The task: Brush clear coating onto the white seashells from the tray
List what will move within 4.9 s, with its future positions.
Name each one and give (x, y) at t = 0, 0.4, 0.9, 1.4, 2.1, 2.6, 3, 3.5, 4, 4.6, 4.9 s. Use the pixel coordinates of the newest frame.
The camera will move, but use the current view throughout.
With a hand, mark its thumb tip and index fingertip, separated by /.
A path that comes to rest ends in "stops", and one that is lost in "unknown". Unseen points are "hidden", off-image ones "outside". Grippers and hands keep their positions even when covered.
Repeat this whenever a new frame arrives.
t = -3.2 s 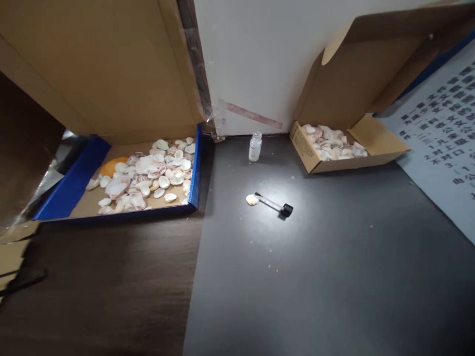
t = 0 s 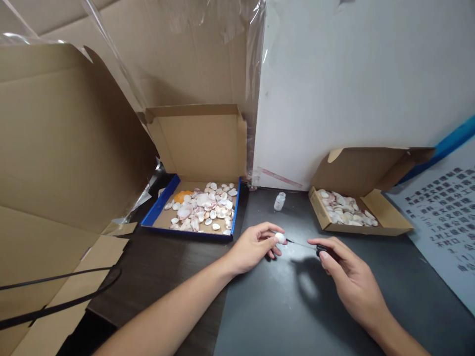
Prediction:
thin applicator brush with black cap: (315, 249) (310, 249) (306, 249) (302, 250) (302, 249) (299, 253) (300, 254) (299, 256) (307, 252) stops
left hand: (285, 238)/(284, 234) (289, 243)/(282, 238) (287, 247)/(280, 238) (286, 248)/(278, 239) (289, 248)/(277, 239) (289, 245)/(279, 238) (289, 245)/(279, 238) (287, 245)/(280, 239) stops
right hand: (320, 250)/(308, 244) (313, 252)/(303, 244) (312, 253)/(302, 248) (308, 256)/(299, 250) (307, 255)/(300, 251) (304, 261)/(296, 255) (305, 261)/(298, 255) (305, 265)/(297, 259) (306, 258)/(303, 255) (304, 258)/(301, 257) (306, 254)/(302, 255)

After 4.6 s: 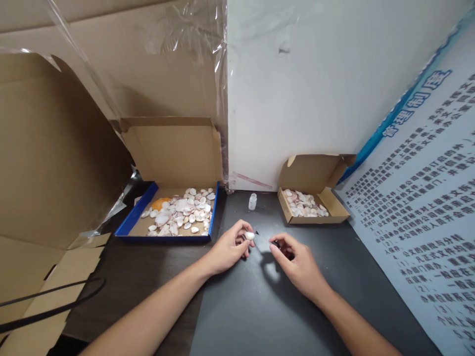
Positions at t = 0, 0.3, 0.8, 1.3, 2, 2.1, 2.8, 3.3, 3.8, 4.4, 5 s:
thin applicator brush with black cap: (274, 242) (274, 242) (271, 244) (273, 242) (273, 242) (269, 248) (269, 250) (267, 249) (268, 247) (267, 249) (272, 243)

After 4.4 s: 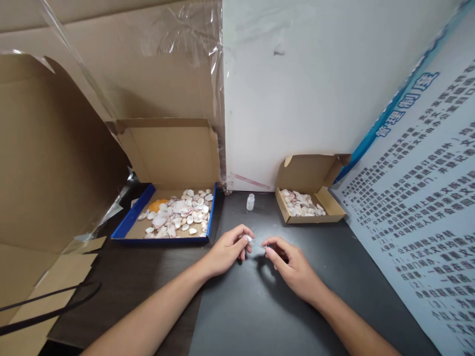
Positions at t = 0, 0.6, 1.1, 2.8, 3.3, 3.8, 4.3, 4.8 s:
thin applicator brush with black cap: (265, 249) (270, 243) (270, 245) (256, 250) (256, 250) (255, 245) (255, 245) (269, 241)
left hand: (251, 236)/(253, 240) (250, 238)/(251, 235) (253, 242)/(256, 238) (258, 243)/(255, 248) (258, 245)/(256, 249) (255, 240)/(253, 244) stops

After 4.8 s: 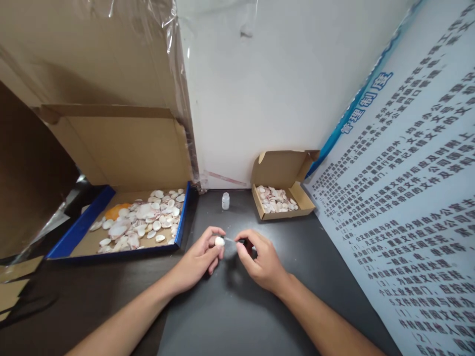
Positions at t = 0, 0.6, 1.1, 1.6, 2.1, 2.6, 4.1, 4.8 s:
right hand: (238, 245)/(233, 245) (240, 243)/(237, 243) (241, 241)/(239, 238) (243, 239)/(242, 238) (240, 242)/(239, 242) (241, 240)/(239, 240) (239, 243)/(239, 243) (238, 244)/(239, 244)

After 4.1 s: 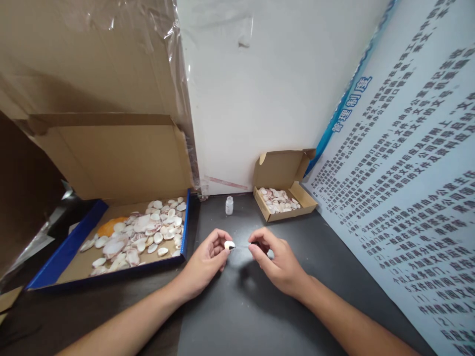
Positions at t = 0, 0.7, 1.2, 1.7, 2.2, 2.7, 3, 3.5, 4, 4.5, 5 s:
right hand: (251, 246)/(251, 246) (251, 247)/(251, 247) (250, 247)/(251, 246) (246, 252)/(249, 249) (247, 251)/(248, 251) (248, 247)/(249, 250) (247, 248)/(249, 246) (249, 246)/(250, 249) (244, 253)/(240, 252) (246, 257)/(239, 258) (246, 256)/(240, 258)

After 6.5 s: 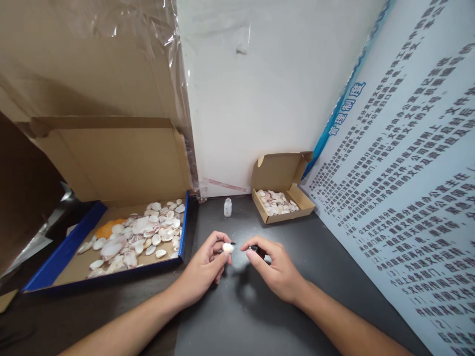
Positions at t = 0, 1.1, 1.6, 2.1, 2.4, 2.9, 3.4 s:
right hand: (247, 253)/(240, 256) (248, 250)/(249, 250) stops

